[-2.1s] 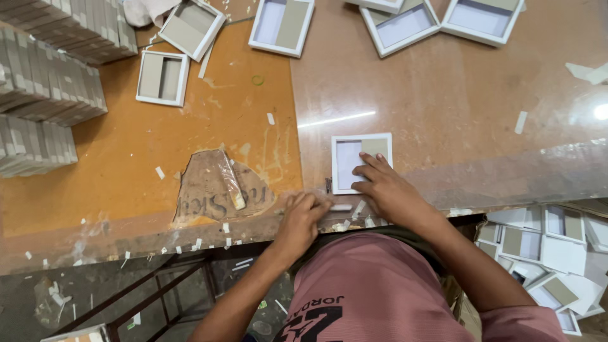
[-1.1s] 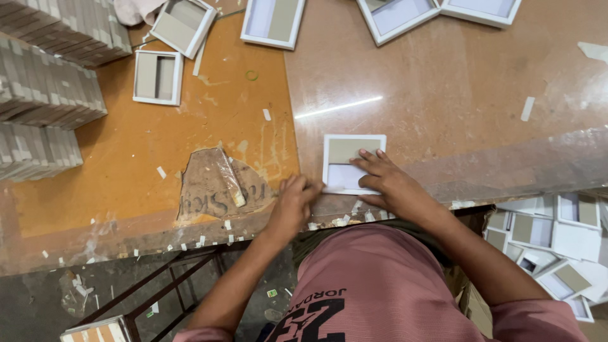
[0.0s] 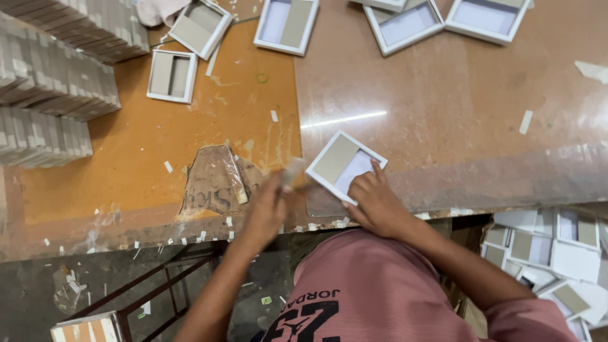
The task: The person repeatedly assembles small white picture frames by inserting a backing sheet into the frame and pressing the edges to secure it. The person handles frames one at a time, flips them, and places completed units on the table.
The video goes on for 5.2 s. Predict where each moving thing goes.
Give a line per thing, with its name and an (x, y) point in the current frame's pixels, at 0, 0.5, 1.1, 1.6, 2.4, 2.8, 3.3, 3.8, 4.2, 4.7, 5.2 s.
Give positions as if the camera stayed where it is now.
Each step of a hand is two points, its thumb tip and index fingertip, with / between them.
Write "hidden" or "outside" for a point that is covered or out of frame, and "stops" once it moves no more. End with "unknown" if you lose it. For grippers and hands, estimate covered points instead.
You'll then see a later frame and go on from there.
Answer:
small white picture frame: (346, 168) (345, 170) (338, 171) (342, 181) (357, 171) (347, 168) (356, 171) (347, 162) (346, 176) (340, 174) (349, 164)
flat stick-like pressing tool: (287, 181) (322, 188) (340, 192) (306, 163) (329, 179) (347, 200) (351, 196) (331, 170) (315, 163) (293, 131) (326, 132)
left hand: (281, 194)/(292, 169) (326, 183)/(344, 152) (341, 198)/(347, 173) (302, 168)/(311, 138) (329, 183)/(332, 170) (343, 206)/(348, 205) (348, 192)/(356, 191) (328, 169)/(332, 151) (329, 152)/(331, 146) (300, 133)/(298, 118) (340, 134)/(347, 125)
right hand: (346, 205)/(351, 197) (370, 187)/(354, 187) (352, 204)/(346, 174) (359, 199)/(348, 174) (351, 206)/(347, 173) (349, 213)/(348, 160) (361, 207)/(346, 177) (348, 206)/(338, 183) (349, 201)/(342, 183) (383, 165)/(361, 166) (349, 199)/(382, 143)

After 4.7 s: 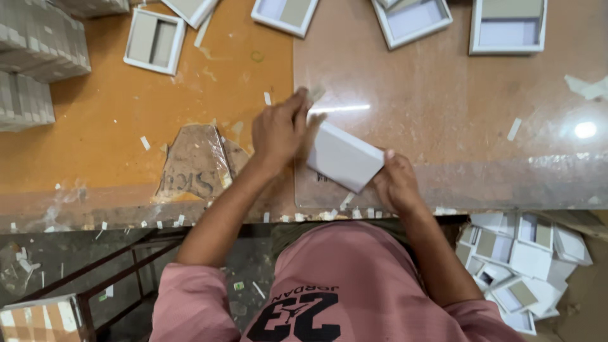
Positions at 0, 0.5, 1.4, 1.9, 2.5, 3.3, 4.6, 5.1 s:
small white picture frame: (346, 157) (355, 147) (347, 139) (320, 143) (402, 165) hidden hidden hidden
flat stick-like pressing tool: (302, 107) (335, 111) (336, 132) (320, 183) (309, 166) (284, 153) (263, 124) (270, 134)
left hand: (310, 110)/(309, 93) (350, 114)/(358, 105) (363, 140)/(369, 130) (324, 186)/(336, 184) (316, 161)/(323, 153) (281, 141)/(288, 138) (262, 100)/(265, 107) (269, 91)/(279, 93)
right hand: (392, 151)/(368, 150) (351, 183)/(393, 128) (349, 179)/(397, 127) (345, 198)/(358, 131) (409, 204)/(421, 168) (437, 218)/(451, 217) (444, 192)/(452, 186) (463, 242)/(469, 236)

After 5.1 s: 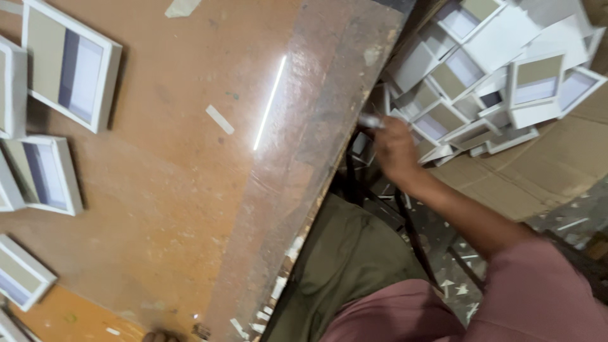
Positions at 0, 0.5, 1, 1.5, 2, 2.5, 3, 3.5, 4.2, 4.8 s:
flat stick-like pressing tool: outside (175, 334) (178, 321) outside outside outside outside outside outside outside
small white picture frame: (17, 273) (17, 273) (5, 231) (169, 268) (178, 255) (190, 269) (191, 263) (182, 289) (187, 261) (188, 257)
left hand: outside (159, 335)/(162, 321) (150, 315)/(152, 307) outside/(81, 331) (167, 334)/(155, 322) outside (224, 341)/(214, 329) outside/(123, 337) outside outside/(204, 335)
right hand: (380, 142)/(376, 134) (380, 186)/(388, 184) (46, 281)/outside (191, 327)/(182, 304) (202, 313)/(188, 288) (227, 307)/(202, 282) (225, 292)/(207, 288) (226, 323)/(178, 298) (216, 277)/(160, 268) (222, 291)/(186, 264)

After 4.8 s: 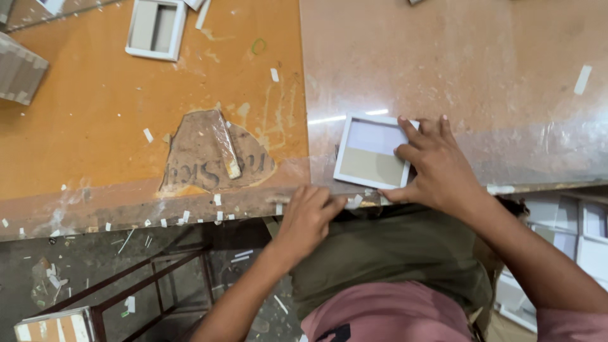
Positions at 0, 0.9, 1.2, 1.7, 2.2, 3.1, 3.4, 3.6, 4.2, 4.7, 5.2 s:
flat stick-like pressing tool: (321, 202) (376, 158) (340, 130) (377, 185) (361, 175) (358, 156) (373, 171) (379, 190) (321, 123) (378, 198) (319, 137)
small white picture frame: (376, 152) (391, 146) (392, 152) (378, 158) (381, 162) (373, 181) (364, 155) (366, 156) (375, 173) (358, 162) (365, 159)
left hand: (324, 212)/(343, 194) (374, 175)/(390, 140) (350, 138)/(359, 98) (368, 192)/(391, 166) (373, 178)/(392, 157) (351, 158)/(366, 118) (370, 177)/(382, 148) (370, 185)/(391, 160) (332, 132)/(340, 105) (371, 196)/(391, 170) (337, 148)/(344, 122)
right hand: (388, 194)/(403, 154) (434, 146)/(395, 164) (429, 148)/(394, 166) (385, 202)/(370, 141) (411, 229)/(366, 144) (382, 222)/(363, 178) (379, 200)/(374, 178) (377, 201)/(372, 182) (401, 203)/(378, 181) (382, 202)/(368, 185) (395, 203)/(367, 182)

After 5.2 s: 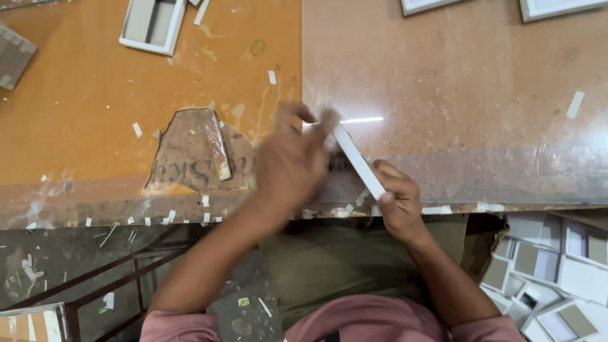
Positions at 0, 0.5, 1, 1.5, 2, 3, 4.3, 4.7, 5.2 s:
flat stick-like pressing tool: (315, 136) (351, 201) (306, 141) (307, 190) (344, 197) (358, 115) (362, 128) (385, 142) (336, 182)
small white picture frame: (359, 161) (342, 183) (387, 151) (387, 145) (383, 153) (417, 142) (398, 135) (392, 136) (418, 141)
left hand: (333, 148)/(342, 123) (354, 198)/(370, 178) (316, 141)/(325, 126) (334, 198)/(349, 182) (353, 204)/(367, 188) (369, 113)/(375, 93) (399, 99)/(402, 87) (423, 161)/(432, 154) (365, 195)/(378, 183)
right hand: (386, 206)/(359, 185) (353, 213)/(350, 192) (373, 209)/(378, 155) (376, 190)/(378, 153) (381, 194)/(374, 159) (483, 114)/(429, 139) (397, 176)/(451, 93) (398, 176)/(448, 102) (435, 193)/(468, 126)

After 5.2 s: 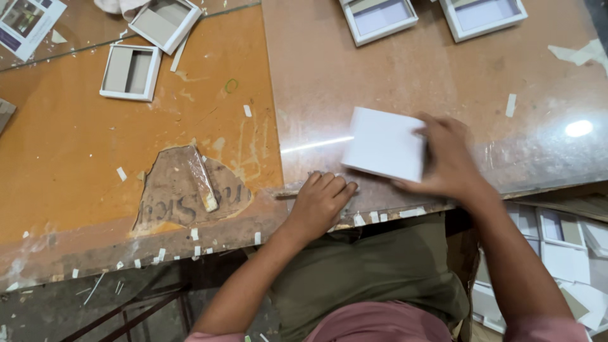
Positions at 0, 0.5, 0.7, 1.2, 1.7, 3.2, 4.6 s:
flat stick-like pressing tool: (315, 193) (313, 200) (308, 194) (300, 182) (364, 213) (320, 191) (304, 177)
small white picture frame: outside outside outside outside (342, 168) (349, 188) (336, 159)
left hand: (344, 201)/(354, 188) (340, 200)/(343, 183) (335, 191)/(333, 175) (320, 170)/(317, 157) (348, 217)/(366, 193) (332, 195)/(331, 172) (317, 172)/(317, 150)
right hand: (408, 189)/(425, 125) (525, 225)/outside (418, 129)/(441, 99) (335, 21)/outside (342, 189)/(347, 175) (340, 218)/(334, 180) (336, 215)/(328, 192)

